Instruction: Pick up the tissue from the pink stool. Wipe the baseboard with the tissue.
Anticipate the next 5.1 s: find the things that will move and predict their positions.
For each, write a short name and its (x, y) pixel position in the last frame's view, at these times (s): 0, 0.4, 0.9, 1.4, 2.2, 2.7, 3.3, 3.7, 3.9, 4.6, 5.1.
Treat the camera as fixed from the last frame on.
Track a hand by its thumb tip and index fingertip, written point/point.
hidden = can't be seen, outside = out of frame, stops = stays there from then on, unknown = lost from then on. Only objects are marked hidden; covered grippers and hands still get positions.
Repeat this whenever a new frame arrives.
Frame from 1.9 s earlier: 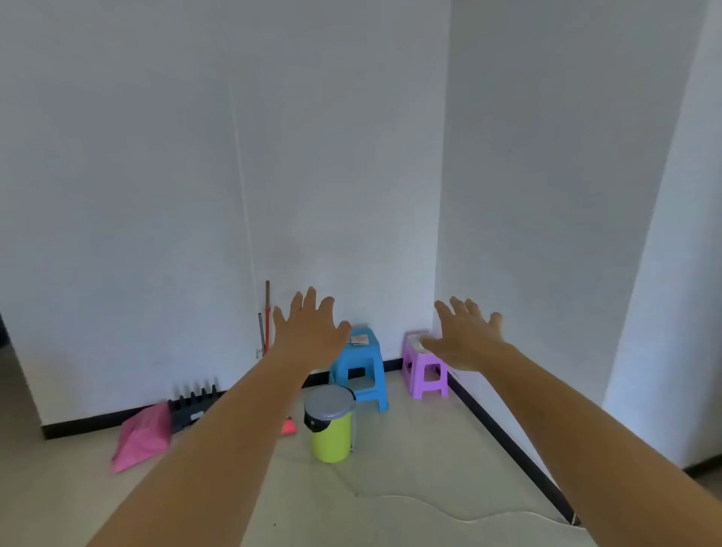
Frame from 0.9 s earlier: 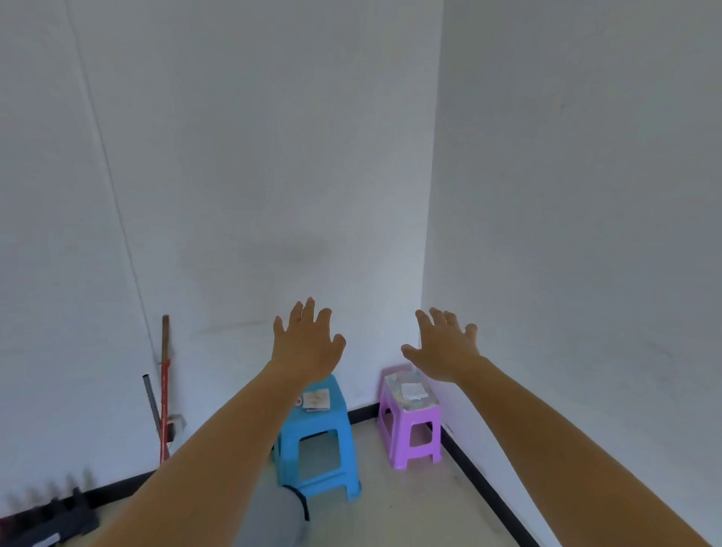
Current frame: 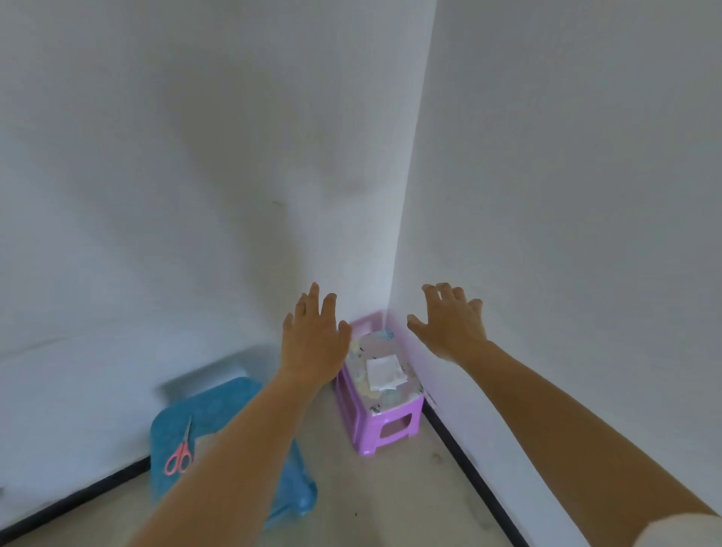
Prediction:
white tissue: (385, 372) (385, 372) (382, 371) (410, 351) outside hidden hidden hidden hidden hidden hidden
left hand: (344, 316)/(330, 287) (353, 345)/(346, 333) (368, 387)/(360, 372) (387, 355)/(383, 340) outside unknown
right hand: (409, 312)/(425, 285) (393, 349)/(403, 341) (386, 375)/(402, 372) (411, 360)/(416, 361) outside unknown

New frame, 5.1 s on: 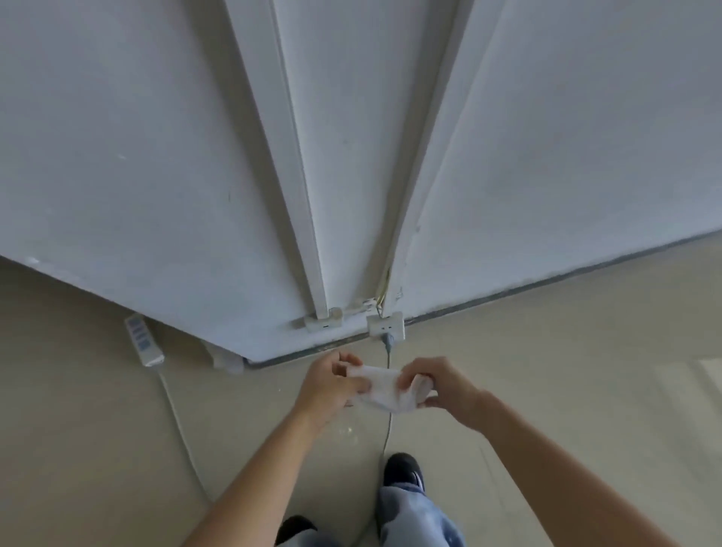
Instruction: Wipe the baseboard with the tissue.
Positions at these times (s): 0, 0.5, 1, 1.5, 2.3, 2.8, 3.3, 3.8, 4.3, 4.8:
white tissue: (389, 388) (323, 374) (309, 384) (280, 383) (290, 366) (290, 363) (271, 366) (266, 371) (264, 375) (303, 366)
left hand: (372, 391)/(360, 371) (315, 379)/(315, 369) (294, 387)/(304, 378) (252, 363)/(249, 371) (251, 359)/(252, 362) (250, 358)/(250, 360) (246, 360)/(243, 373) (260, 358)/(251, 361) (255, 356)/(248, 363) (267, 359)/(253, 365)
right hand: (406, 386)/(404, 388) (330, 371)/(331, 373) (312, 389)/(305, 386) (273, 380)/(279, 382) (288, 371)/(294, 371) (286, 366)/(288, 362) (271, 370)/(270, 367) (265, 372)/(270, 368) (266, 379)/(269, 374) (303, 371)/(307, 368)

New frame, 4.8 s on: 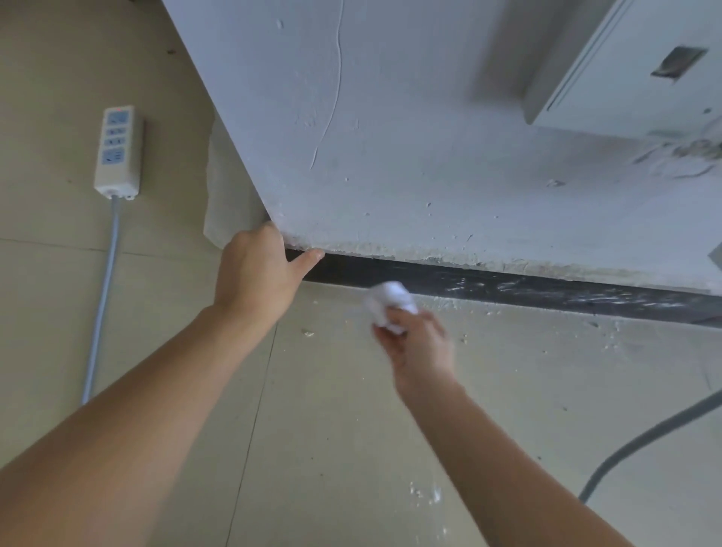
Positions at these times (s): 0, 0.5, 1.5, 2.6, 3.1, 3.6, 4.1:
white tissue: (389, 302) (465, 294) (383, 286) (532, 306) (560, 300) (550, 302) (448, 295)
left hand: (320, 244)/(282, 248) (309, 246)/(281, 245) (300, 259)/(285, 247) (299, 280)/(268, 233) (361, 329)/(401, 268) (353, 337)/(391, 269) (362, 329)/(400, 262)
right hand: (384, 314)/(396, 310) (459, 294)/(461, 287) (389, 299)/(399, 294) (522, 318)/(534, 317) (556, 307)/(572, 306) (550, 316)/(554, 305) (451, 299)/(457, 300)

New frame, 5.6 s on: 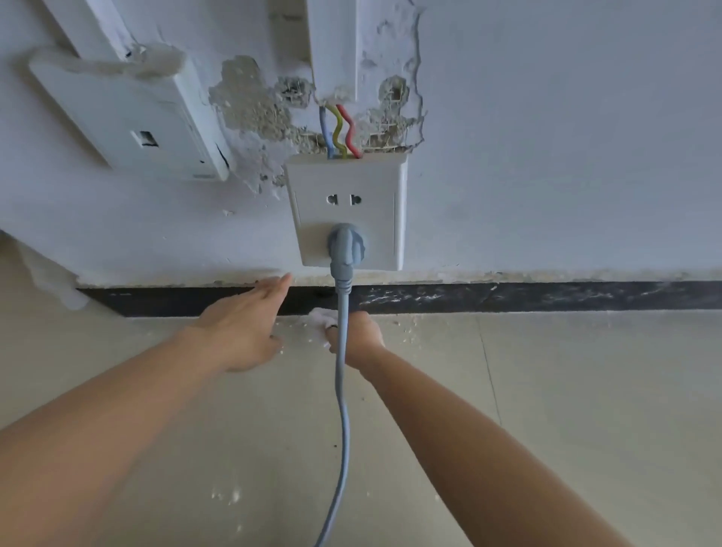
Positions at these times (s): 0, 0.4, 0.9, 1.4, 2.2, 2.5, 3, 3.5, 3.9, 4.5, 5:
white tissue: (324, 323) (347, 309) (339, 303) (387, 326) (342, 317) (397, 309) (353, 298) (363, 310) (489, 312) (306, 311) (411, 309)
left hand: (279, 327)/(290, 260) (313, 335)/(289, 290) (323, 321)/(304, 291) (308, 329)/(291, 279) (307, 331)/(290, 289) (314, 331)/(290, 278) (301, 317)/(291, 297) (313, 312)/(295, 289) (305, 312)/(293, 303) (260, 330)/(286, 295) (265, 328)/(288, 285)
right hand: (332, 326)/(335, 334) (347, 311)/(346, 320) (342, 315)/(339, 319) (394, 338)/(393, 332) (346, 326)/(339, 325) (394, 318)/(397, 315) (349, 306)/(356, 302) (364, 318)/(364, 313) (481, 317)/(488, 315) (303, 320)/(305, 313) (403, 316)/(411, 314)

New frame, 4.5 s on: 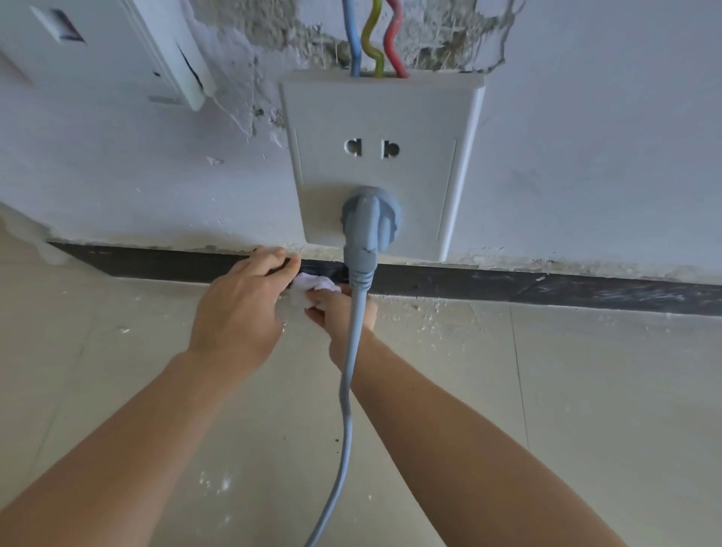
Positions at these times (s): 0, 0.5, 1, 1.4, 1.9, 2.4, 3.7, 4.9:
white tissue: (312, 288) (437, 296) (411, 293) (311, 291) (261, 291) (395, 312) (569, 293) (545, 299)
left hand: (256, 309)/(290, 269) (262, 307)/(292, 257) (222, 282)/(265, 237) (217, 298)/(253, 233) (217, 293)/(255, 237) (278, 323)/(272, 333) (551, 153)/(701, 102) (545, 188)/(713, 153)
right hand: (309, 298)/(312, 289) (427, 303)/(436, 301) (400, 303)/(409, 299) (306, 296)/(316, 296) (265, 288)/(262, 292) (396, 314)/(396, 314) (571, 303)/(567, 300) (544, 310)/(546, 301)

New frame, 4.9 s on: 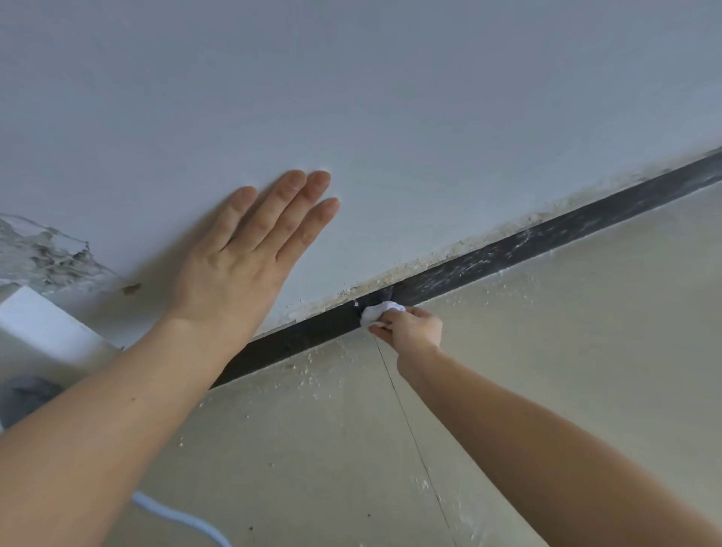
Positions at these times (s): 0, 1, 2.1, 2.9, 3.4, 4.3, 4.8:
white tissue: (380, 314) (467, 280) (391, 295) (426, 301) (468, 306) (461, 271) (517, 274)
right hand: (383, 323)/(382, 314) (465, 290)/(473, 284) (401, 293)/(400, 288) (431, 308)/(430, 302) (472, 315)/(478, 311) (467, 267)/(479, 265) (521, 280)/(531, 280)

